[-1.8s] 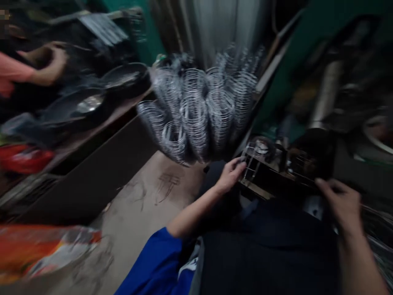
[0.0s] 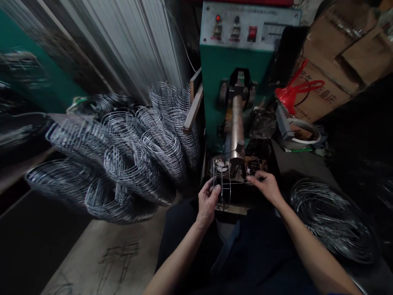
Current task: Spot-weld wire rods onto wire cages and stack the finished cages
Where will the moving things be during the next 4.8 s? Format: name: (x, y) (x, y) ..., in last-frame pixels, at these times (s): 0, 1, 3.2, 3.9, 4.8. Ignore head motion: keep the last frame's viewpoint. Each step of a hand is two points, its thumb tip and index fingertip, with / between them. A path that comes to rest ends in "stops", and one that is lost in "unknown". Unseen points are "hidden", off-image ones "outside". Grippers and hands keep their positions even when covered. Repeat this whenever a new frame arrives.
wire cage: (230, 183) (232, 177) (239, 186) (232, 185) (234, 183)
right hand: (248, 177)/(257, 184) (248, 172)/(257, 179) (291, 174)/(296, 184) (260, 176)/(271, 186) (260, 172)/(270, 181)

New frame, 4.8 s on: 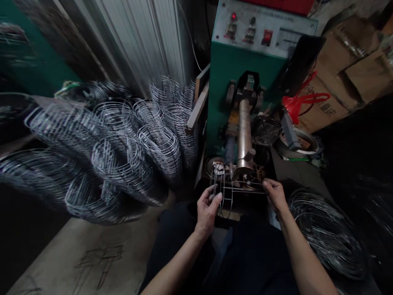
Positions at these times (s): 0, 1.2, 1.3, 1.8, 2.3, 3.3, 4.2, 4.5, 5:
wire cage: (235, 190) (220, 237) (219, 237) (229, 208) (232, 193) (232, 187) (234, 189) (233, 187) (231, 184)
left hand: (221, 194)/(218, 186) (199, 237)/(196, 212) (204, 248)/(201, 227) (212, 222)/(209, 203) (223, 212)/(214, 193) (225, 204)/(216, 187) (226, 202)/(218, 188) (224, 202)/(215, 187) (224, 196)/(216, 183)
right hand: (262, 181)/(271, 191) (250, 233)/(244, 222) (248, 234)/(245, 231) (275, 213)/(270, 210) (257, 186)/(264, 194) (256, 179)/(265, 187) (265, 188)/(265, 188) (258, 189)/(257, 191) (247, 183)/(253, 188)

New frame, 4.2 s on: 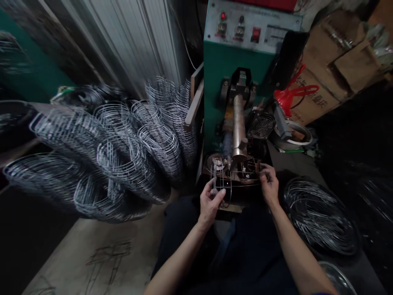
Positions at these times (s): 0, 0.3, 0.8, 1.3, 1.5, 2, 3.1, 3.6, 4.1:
wire cage: (232, 179) (231, 177) (229, 175) (228, 172) (228, 169) (232, 175) (243, 268) (240, 272) (237, 250)
left hand: (225, 190)/(217, 179) (223, 190)/(215, 179) (223, 185)/(215, 175) (225, 181)/(217, 172) (225, 179)/(217, 170) (227, 185)/(218, 175) outside/(214, 284) (232, 219)/(234, 209) (230, 203)/(231, 200)
right hand: (261, 176)/(260, 177) (254, 177)/(253, 180) (244, 172)/(249, 177) (244, 168)/(250, 174) (244, 167)/(250, 173) (249, 172)/(252, 177) (285, 225)/(282, 225) (253, 222)/(248, 214) (249, 205)/(244, 198)

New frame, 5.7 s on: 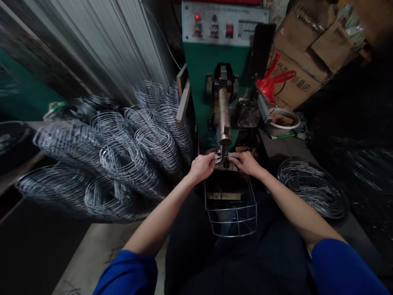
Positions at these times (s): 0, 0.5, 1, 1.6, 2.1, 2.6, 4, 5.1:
wire cage: (230, 201) (231, 202) (229, 205) (235, 194) (230, 186) (218, 183) (208, 165) (212, 163)
short wire rod: hidden hidden hidden hidden hidden (275, 182) (221, 158) hidden
left hand: (215, 160)/(215, 163) (215, 160)/(215, 163) (217, 162)/(216, 165) (227, 204)/(223, 194) (228, 200)/(216, 192) (219, 199)/(206, 191) (211, 179)/(198, 174) (211, 173)/(200, 166)
right hand: (229, 158)/(226, 160) (229, 159)/(226, 161) (236, 166)/(240, 172) (303, 199)/(301, 197) unknown

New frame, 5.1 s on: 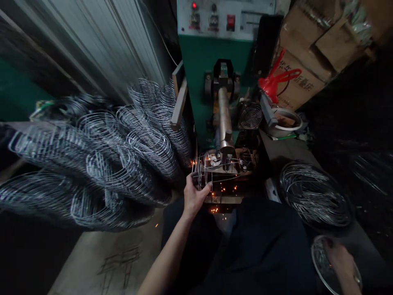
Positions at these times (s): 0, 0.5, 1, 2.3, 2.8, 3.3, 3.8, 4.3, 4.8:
wire cage: (212, 170) (209, 169) (210, 173) (211, 165) (210, 160) (206, 159) (219, 201) (223, 211) (211, 184)
short wire rod: hidden hidden (320, 227) (219, 171) (219, 167) (220, 166) hidden hidden hidden
left hand: (211, 182)/(198, 173) (209, 180)/(195, 171) (210, 185)/(198, 178) (215, 189)/(190, 172) (213, 183)/(190, 168) (210, 183)/(187, 167) (194, 225)/(178, 200) (202, 203)/(204, 200) (194, 172)/(196, 173)

